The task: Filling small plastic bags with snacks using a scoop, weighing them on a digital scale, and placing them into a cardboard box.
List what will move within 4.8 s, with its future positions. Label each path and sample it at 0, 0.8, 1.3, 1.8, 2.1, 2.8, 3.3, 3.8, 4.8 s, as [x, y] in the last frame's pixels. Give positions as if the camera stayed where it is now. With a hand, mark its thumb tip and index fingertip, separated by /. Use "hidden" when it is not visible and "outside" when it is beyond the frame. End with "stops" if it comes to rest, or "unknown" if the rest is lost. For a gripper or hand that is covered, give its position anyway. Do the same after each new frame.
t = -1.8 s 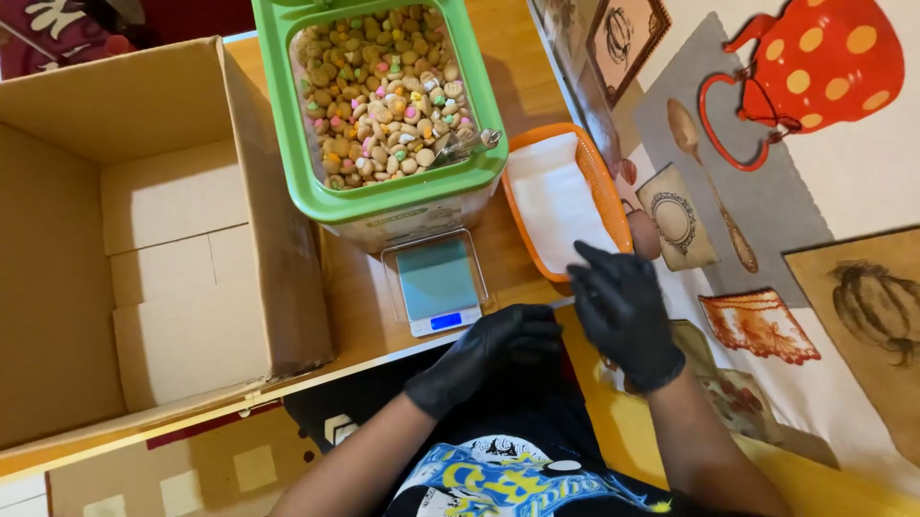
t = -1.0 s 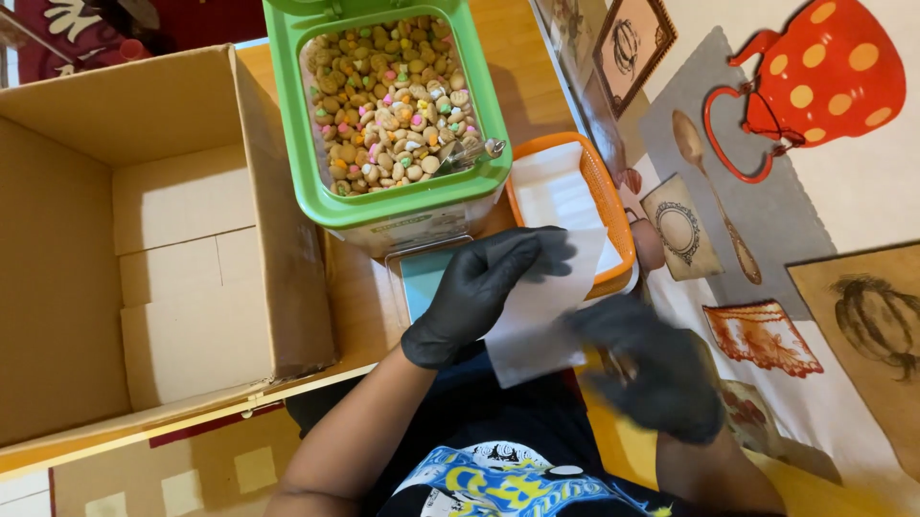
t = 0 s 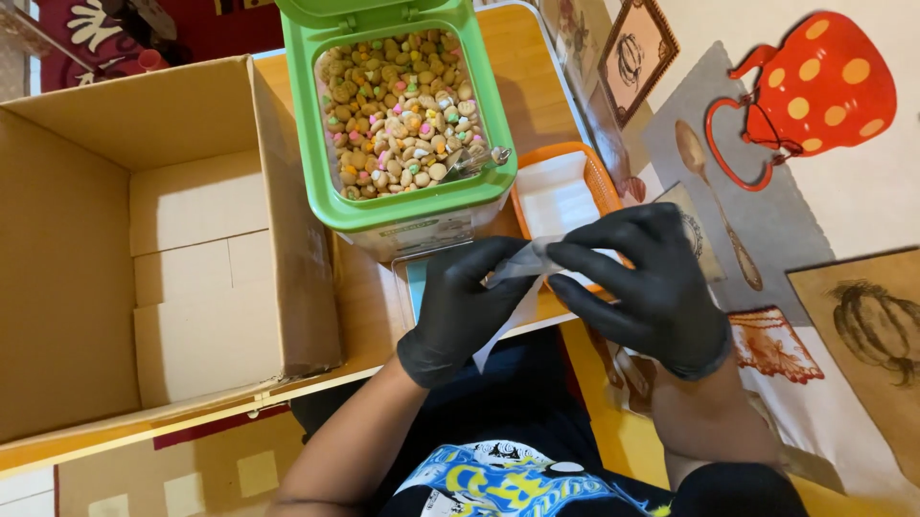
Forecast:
translucent plastic bag: [520, 284] [390, 129] [336, 114] [342, 119] [296, 108] [312, 131] stops
metal scoop: [471, 162] [471, 162] [459, 164] [447, 165] [440, 166] [431, 125] [430, 139] [428, 148] [422, 159]
left hand: [541, 252]/[539, 243] [355, 147]/[343, 156] [305, 211]/outside [323, 176]/[347, 73] [285, 159]/[282, 61] [290, 173]/[295, 92] [295, 169]/[298, 94] [293, 173]/[301, 100] [296, 172]/[302, 102]
right hand: [553, 277]/[550, 254] [441, 171]/[434, 154] [414, 150]/[395, 143] [387, 138]/[363, 121] [442, 151]/[463, 149] [458, 91]/[491, 103] [446, 125]/[468, 123] [470, 129]/[464, 133] [459, 139]/[440, 141]

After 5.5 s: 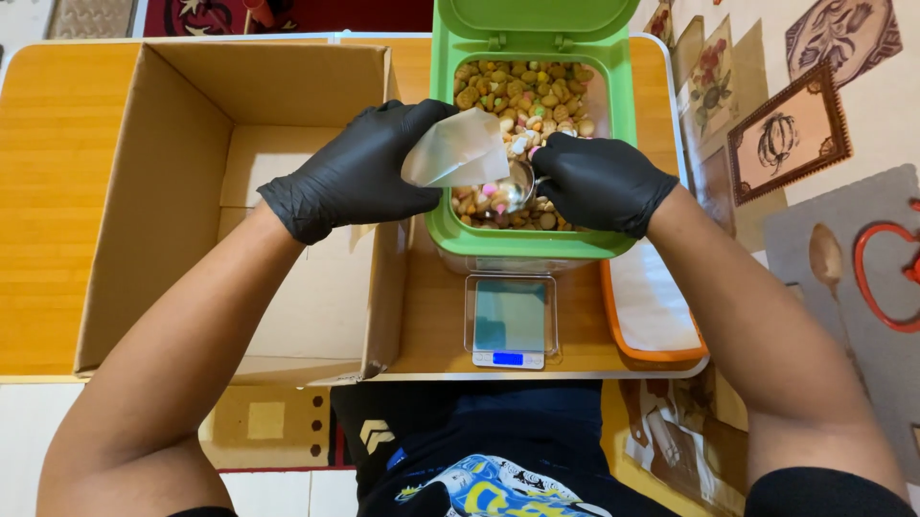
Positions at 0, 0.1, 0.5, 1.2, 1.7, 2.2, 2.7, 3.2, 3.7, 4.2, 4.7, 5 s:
translucent plastic bag: [457, 151] [457, 151] [457, 149] [449, 128] [531, 138] [549, 116] [547, 111] [494, 60] [447, 107] [435, 115] [436, 117] [450, 119]
metal scoop: [510, 190] [511, 182] [505, 183] [586, 115] [549, 132] [574, 94] [578, 82] [542, 26] [556, 120] [616, 97] [554, 127] [556, 116]
left hand: [432, 190]/[458, 118] [432, 190]/[458, 116] [434, 189]/[457, 120] [430, 175]/[445, 101] [513, 186]/[530, 112] [573, 174]/[564, 43] [509, 165]/[517, 128] [407, 40]/[442, 62] [371, 64]/[384, 84] [360, 71]/[372, 86] [351, 76]/[367, 90] [361, 78]/[371, 104]
right hand: [544, 180]/[546, 179] [564, 184]/[548, 170] [544, 178]/[545, 174] [653, 135]/[656, 126] [615, 122]/[606, 112] [611, 100]/[634, 74] [652, 69]/[639, 20] [627, 49]/[646, 26] [649, 143]/[631, 104] [707, 108]/[700, 78] [622, 128]/[614, 124] [606, 122]/[597, 113]

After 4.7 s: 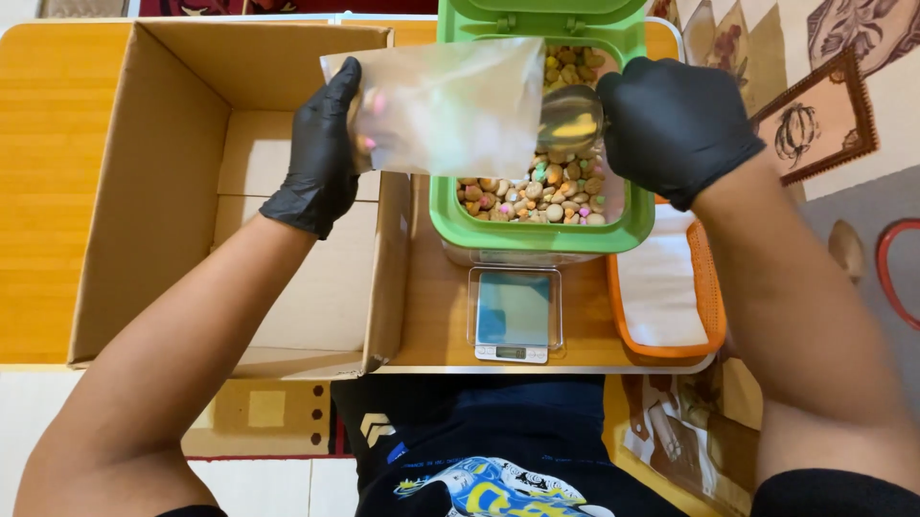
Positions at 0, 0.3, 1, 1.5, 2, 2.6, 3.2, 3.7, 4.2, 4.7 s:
translucent plastic bag: [443, 109] [457, 111] [496, 122] [503, 119] [513, 115] [510, 110] [508, 110] [471, 62] [456, 89] [498, 109]
metal scoop: [566, 121] [568, 109] [524, 186] [521, 186] [515, 189] [502, 191] [499, 190] [531, 149] [684, 85] [613, 107]
left hand: [354, 65]/[370, 80] [364, 68]/[375, 95] [401, 70]/[408, 95] [412, 62]/[417, 92] [416, 58]/[421, 90] [414, 54]/[421, 86] [417, 55]/[423, 87] [351, 23]/[377, 38] [352, 46]/[369, 69] [399, 60]/[415, 87]
right hand: [638, 123]/[629, 118] [621, 116]/[611, 106] [603, 209]/[566, 154] [559, 177]/[560, 174] [596, 210]/[506, 164] [586, 211]/[516, 161] [573, 188]/[507, 162] [597, 155]/[597, 158] [777, 110]/[757, 83] [711, 114]/[704, 86]

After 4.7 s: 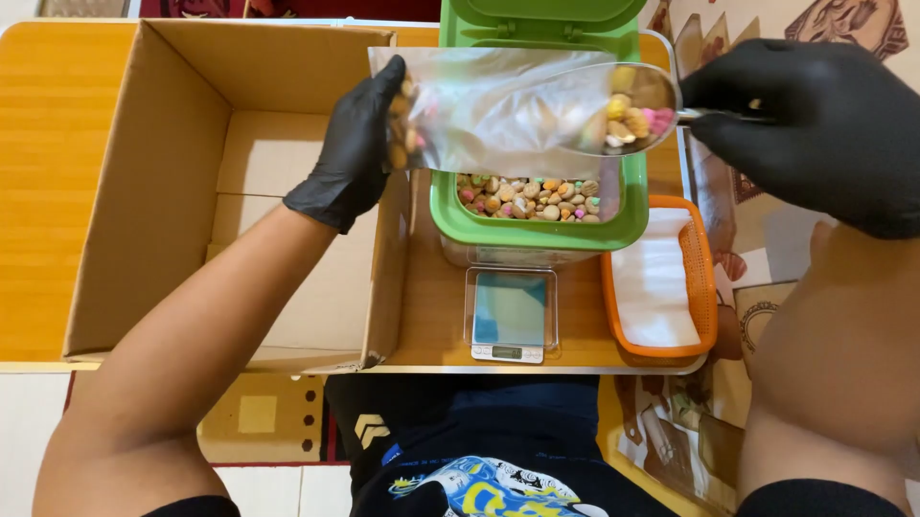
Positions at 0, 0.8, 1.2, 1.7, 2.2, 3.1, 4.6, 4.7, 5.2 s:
translucent plastic bag: [496, 112] [450, 92] [472, 92] [496, 107] [497, 109] [449, 73] [481, 113] [481, 110] [490, 108]
metal scoop: [607, 111] [648, 32] [558, 131] [513, 155] [494, 180] [552, 147] [609, 84] [615, 79] [582, 101]
left hand: [402, 63]/[416, 90] [383, 140]/[384, 117] [395, 129]/[389, 119] [415, 116]/[412, 120] [420, 118]/[416, 113] [363, 99]/[362, 102] [425, 133]/[429, 115] [421, 134]/[425, 114] [426, 106]/[440, 105]
right hand: [698, 117]/[692, 91] [736, 57]/[704, 31] [637, 122]/[629, 107] [577, 174]/[559, 149] [550, 175]/[561, 179] [621, 154]/[609, 138] [693, 111]/[686, 84] [697, 100]/[697, 73] [673, 112]/[665, 85]

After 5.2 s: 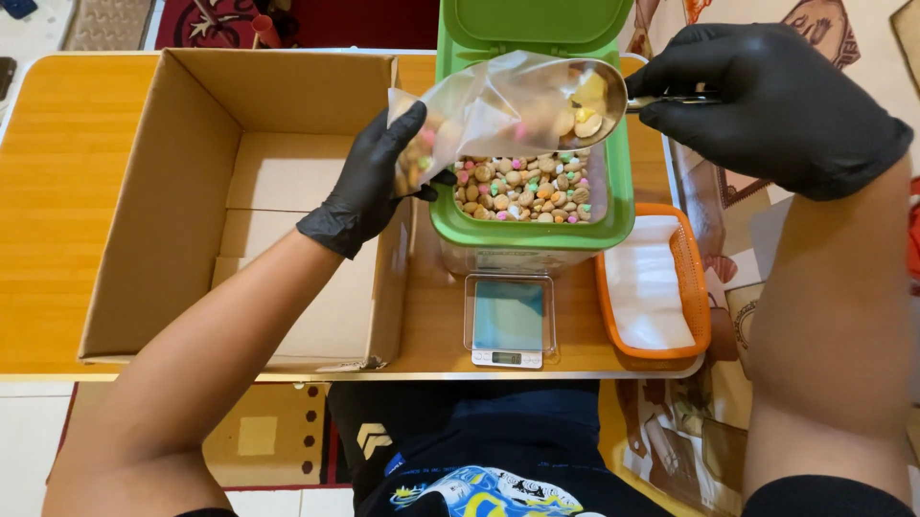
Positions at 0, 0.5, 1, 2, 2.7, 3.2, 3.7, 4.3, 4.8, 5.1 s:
translucent plastic bag: [482, 115] [496, 110] [509, 81] [523, 139] [478, 149] [473, 166] stops
metal scoop: [563, 105] [579, 90] [589, 39] [665, 55] [608, 52] hidden hidden hidden hidden hidden
left hand: [423, 113]/[436, 114] [437, 126]/[436, 105] [453, 138]/[450, 103] [461, 200]/[495, 184] [436, 218]/[438, 208] [398, 235]/[430, 224] stops
right hand: [645, 111]/[637, 88] [673, 88]/[661, 67] [707, 35]/[677, 12] [579, 117]/[620, 146] [651, 80]/[642, 94] [603, 116]/[592, 113] [571, 132]/[582, 137] [537, 182]/[533, 168] [516, 193]/[523, 176] [534, 185]/[523, 175]

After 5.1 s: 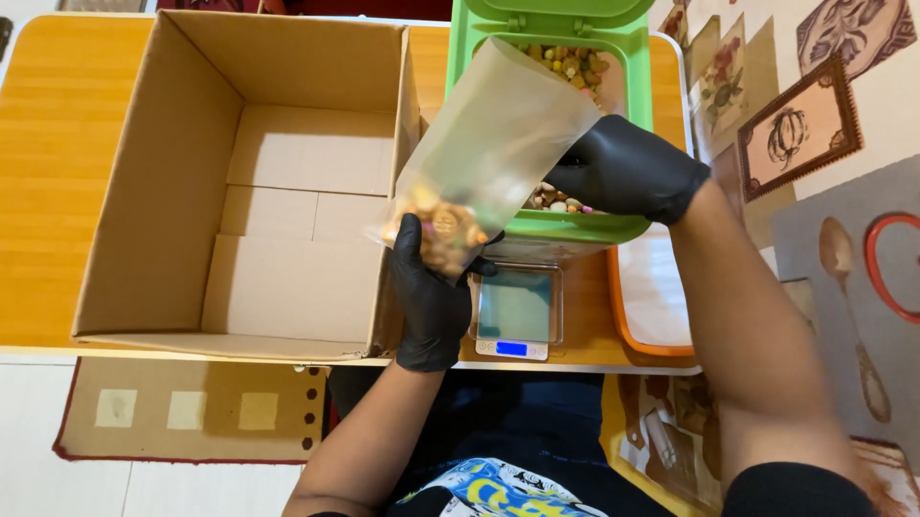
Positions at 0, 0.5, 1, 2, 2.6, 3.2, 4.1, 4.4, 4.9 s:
translucent plastic bag: [486, 154] [489, 170] [510, 225] [532, 186] [487, 183] stops
metal scoop: hidden [614, 151] [673, 137] [602, 152] [580, 138] hidden hidden hidden hidden
left hand: [407, 215]/[435, 210] [409, 228]/[436, 221] [427, 256]/[456, 254] [472, 246]/[487, 226] [431, 249]/[446, 231] [424, 245]/[440, 225] [428, 243]/[443, 228] [427, 242]/[444, 226] [424, 234]/[441, 225]
right hand: [552, 174]/[540, 163] [667, 167]/[657, 156] [761, 127]/[745, 111] [693, 137]/[675, 100] [632, 119]/[630, 136] [574, 145]/[578, 142] [569, 146]/[578, 134] [580, 149]/[593, 150] [534, 165]/[548, 145]

